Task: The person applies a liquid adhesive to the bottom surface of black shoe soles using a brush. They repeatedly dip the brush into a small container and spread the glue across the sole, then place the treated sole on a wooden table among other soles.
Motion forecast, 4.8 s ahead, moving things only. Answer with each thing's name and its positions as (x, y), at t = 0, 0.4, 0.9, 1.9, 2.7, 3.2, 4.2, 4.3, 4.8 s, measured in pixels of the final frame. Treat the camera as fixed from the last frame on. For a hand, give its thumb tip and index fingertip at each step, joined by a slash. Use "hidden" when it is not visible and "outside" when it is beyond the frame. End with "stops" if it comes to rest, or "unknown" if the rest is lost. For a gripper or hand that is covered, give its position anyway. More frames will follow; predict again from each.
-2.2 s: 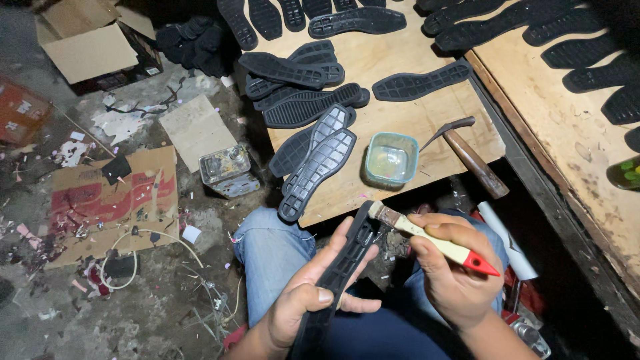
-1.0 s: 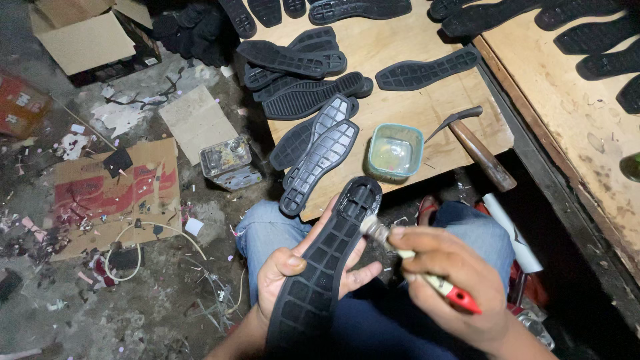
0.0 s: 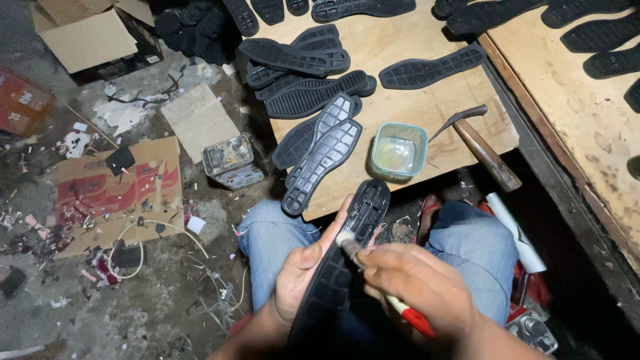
red-tipped glue brush: (382, 285) (406, 223) (400, 154) (437, 228) (420, 265) (443, 272) (415, 290) (406, 308) (414, 280)
black shoe sole: (336, 268) (329, 264) (307, 240) (332, 245) (343, 223) (347, 212) (361, 161) (349, 167) (377, 176)
left hand: (313, 251)/(361, 202) (297, 236)/(353, 207) (279, 239)/(325, 208) (293, 263)/(350, 202) (309, 234)/(356, 176) (313, 227)/(357, 166) (323, 197)/(355, 128) (318, 192)/(349, 125) (340, 182)/(385, 139)
right hand: (372, 281)/(374, 268) (402, 227)/(405, 214) (398, 163)/(396, 152) (426, 237)/(427, 219) (412, 278)/(406, 260) (425, 279)/(423, 260) (401, 295)/(403, 274) (391, 304)/(389, 288) (405, 294)/(404, 267)

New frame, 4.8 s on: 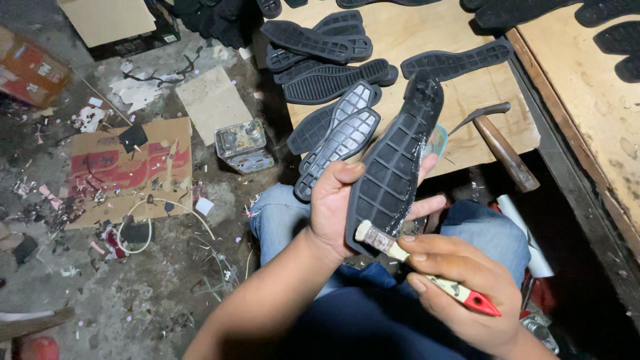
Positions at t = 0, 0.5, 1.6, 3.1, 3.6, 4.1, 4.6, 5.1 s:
red-tipped glue brush: (426, 271) (425, 278) (420, 268) (422, 238) (429, 225) (396, 284) (453, 195) (396, 296)
black shoe sole: (396, 165) (384, 169) (387, 187) (368, 213) (373, 212) (375, 204) (379, 212) (363, 187)
left hand: (358, 167)/(406, 128) (353, 158)/(403, 132) (326, 155)/(413, 156) (304, 182)/(384, 168) (309, 176)/(386, 169) (308, 172)/(387, 157) (313, 179)/(396, 164) (300, 157)/(369, 133)
right hand: (416, 284)/(416, 258) (419, 289)/(413, 270) (409, 280)/(408, 259) (413, 250)/(417, 228) (417, 235)/(421, 216) (384, 290)/(384, 272) (437, 202)/(443, 185) (395, 303)/(390, 285)

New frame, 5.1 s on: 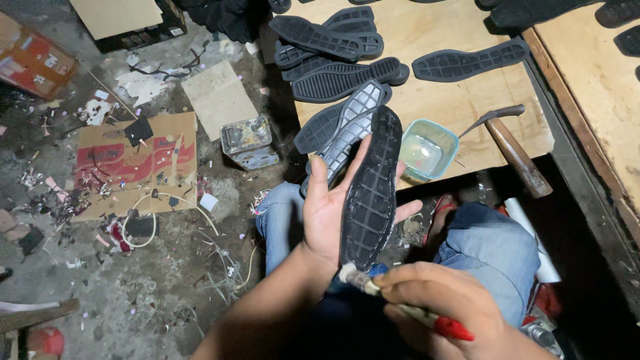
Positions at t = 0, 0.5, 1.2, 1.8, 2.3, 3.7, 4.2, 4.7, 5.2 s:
red-tipped glue brush: (404, 303) (439, 213) (395, 272) (440, 241) (438, 228) (475, 218) (494, 224) (490, 218) (480, 219)
black shoe sole: (371, 190) (381, 208) (372, 185) (356, 213) (354, 233) (350, 255) (342, 244) (346, 246) (350, 223)
left hand: (308, 158)/(379, 134) (314, 177)/(399, 164) (332, 161)/(382, 136) (315, 172)/(395, 168) (318, 203)/(382, 187) (312, 228)/(379, 210) (301, 211)/(370, 198) (308, 219)/(373, 200) (300, 191)/(378, 188)
right hand: (402, 310)/(398, 292) (425, 218)/(428, 207) (385, 272)/(391, 258) (423, 252)/(428, 231) (419, 232)/(425, 221) (453, 225)/(465, 208) (468, 222)/(480, 210) (466, 216)/(478, 203) (464, 222)/(465, 203)

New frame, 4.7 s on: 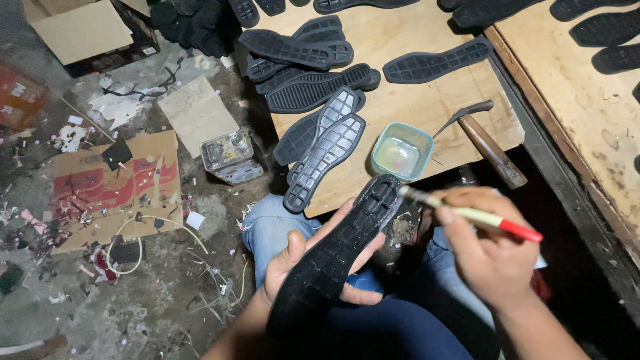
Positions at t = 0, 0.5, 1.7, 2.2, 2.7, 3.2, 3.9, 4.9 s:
red-tipped glue brush: (468, 214) (458, 216) (399, 310) (377, 321) (496, 191) (436, 228) (446, 149) (445, 154)
black shoe sole: (332, 255) (333, 233) (356, 173) (374, 195) (361, 245) (347, 251) (318, 254) (364, 272)
left hand: (291, 232)/(355, 206) (281, 204)/(358, 194) (300, 144)/(370, 134) (320, 161)/(385, 140) (300, 205)/(386, 192) (279, 218)/(369, 202) (244, 234)/(331, 211) (282, 219)/(369, 232)
right hand: (445, 215)/(455, 200) (443, 220)/(442, 202) (375, 318)/(370, 295) (360, 324)/(371, 306) (483, 189)/(485, 176) (422, 236)/(430, 218) (425, 142)/(447, 113) (441, 277)/(445, 206)

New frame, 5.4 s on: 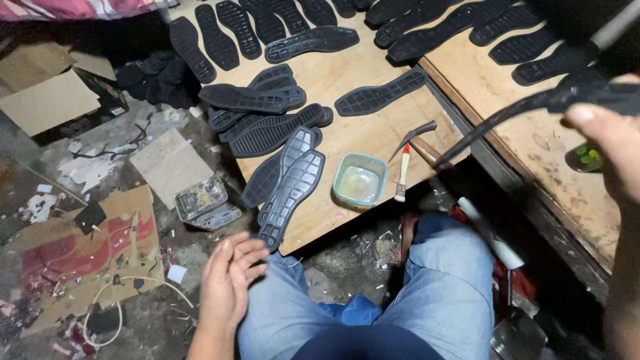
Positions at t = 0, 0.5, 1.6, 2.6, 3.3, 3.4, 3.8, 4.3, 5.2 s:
red-tipped glue brush: (403, 173) (403, 173) (403, 173) (403, 173) (403, 173) (403, 173) (403, 173) (403, 173) (367, 169)
black shoe sole: (535, 105) (525, 30) (449, 46) (456, 64) (456, 64) (456, 64) (451, 52) (442, 58) (442, 58)
black shoe sole: (381, 94) (381, 94) (381, 94) (392, 143) (230, 344) (230, 328) (232, 303) (235, 308) (267, 330)
left hand: (226, 236)/(247, 228) (219, 248)/(231, 245) (231, 250)/(235, 244) (243, 253)/(245, 242) (199, 303)/(256, 274) (202, 291)/(260, 265) (206, 274)/(249, 261) (209, 281)/(254, 258) (253, 283)/(285, 265)
right hand: (570, 112)/(579, 111) (539, 4)/outside (397, 60)/(445, 47) (415, 145)/(405, 133) (426, 118)/(423, 109) (432, 92)/(427, 91) (409, 67)/(405, 68) (415, 90)/(417, 84) (351, 170)/(354, 158)

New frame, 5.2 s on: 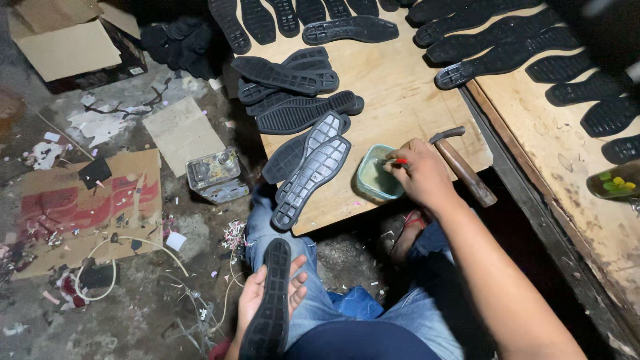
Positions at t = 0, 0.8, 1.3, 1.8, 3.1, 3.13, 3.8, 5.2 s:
red-tipped glue brush: (392, 163) (433, 184) (439, 233) (418, 263) (396, 292) (401, 287) (424, 258) (381, 277)
black shoe sole: (270, 305) (282, 296) (311, 296) (316, 296) (328, 292) (330, 290) (313, 297) (303, 290)
left hand: (263, 258)/(295, 245) (271, 277)/(300, 234) (298, 301)/(334, 233) (305, 308)/(335, 231) (317, 316)/(341, 239) (317, 316)/(342, 239) (304, 300)/(339, 234) (288, 280)/(330, 223)
right hand: (376, 161)/(381, 150) (428, 192)/(427, 183) (427, 244)/(427, 228) (405, 268)/(407, 255) (377, 299)/(391, 278) (381, 294)/(394, 273) (406, 259)/(417, 243) (377, 283)/(355, 248)

